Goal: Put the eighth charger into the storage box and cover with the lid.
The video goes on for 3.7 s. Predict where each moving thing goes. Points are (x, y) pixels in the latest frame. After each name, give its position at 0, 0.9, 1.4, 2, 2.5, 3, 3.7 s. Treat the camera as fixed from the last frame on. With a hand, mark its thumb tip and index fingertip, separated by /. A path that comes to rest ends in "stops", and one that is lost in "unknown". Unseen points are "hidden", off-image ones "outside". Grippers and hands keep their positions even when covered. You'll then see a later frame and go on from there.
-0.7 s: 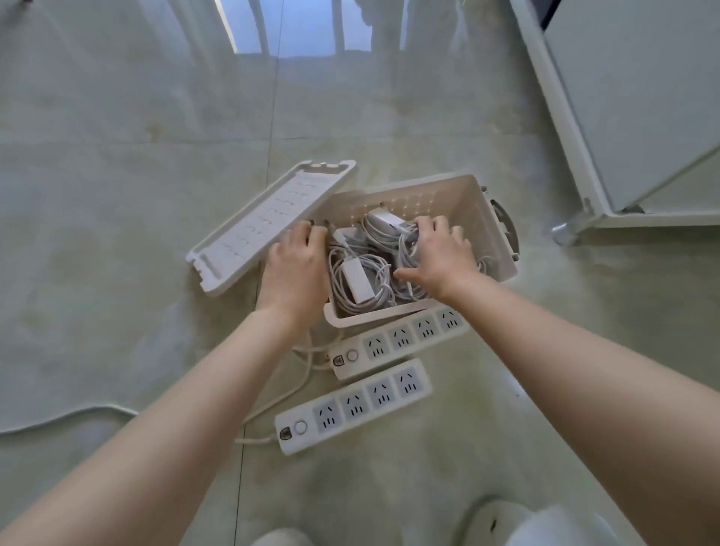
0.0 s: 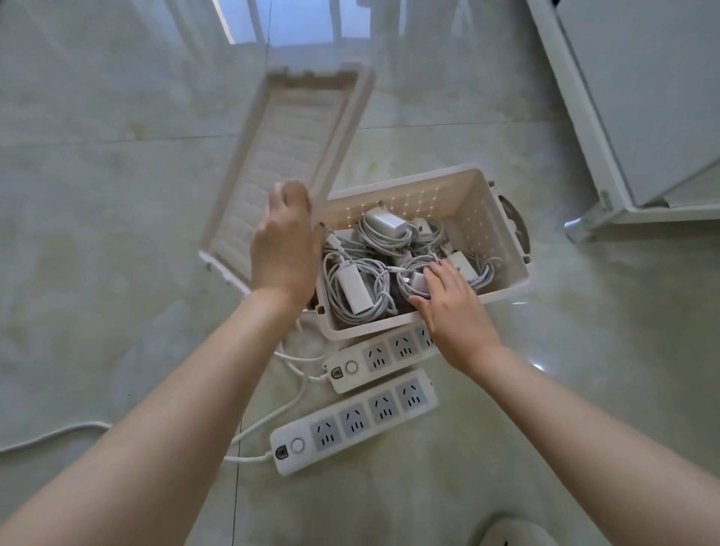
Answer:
pale pink perforated lid: (287, 169) (412, 241) stops
left hand: (310, 217)/(300, 203) (424, 308)/(441, 287) (320, 276)/(285, 275) (319, 278)/(318, 277) (327, 275)/(308, 271) (446, 279)/(455, 248) (444, 282)/(459, 253)
right hand: (412, 293)/(424, 264) (441, 272)/(434, 236) (406, 267)/(404, 227) (374, 280)/(372, 235) (373, 282)/(372, 238) (520, 247)/(556, 230) (537, 256)/(517, 220)

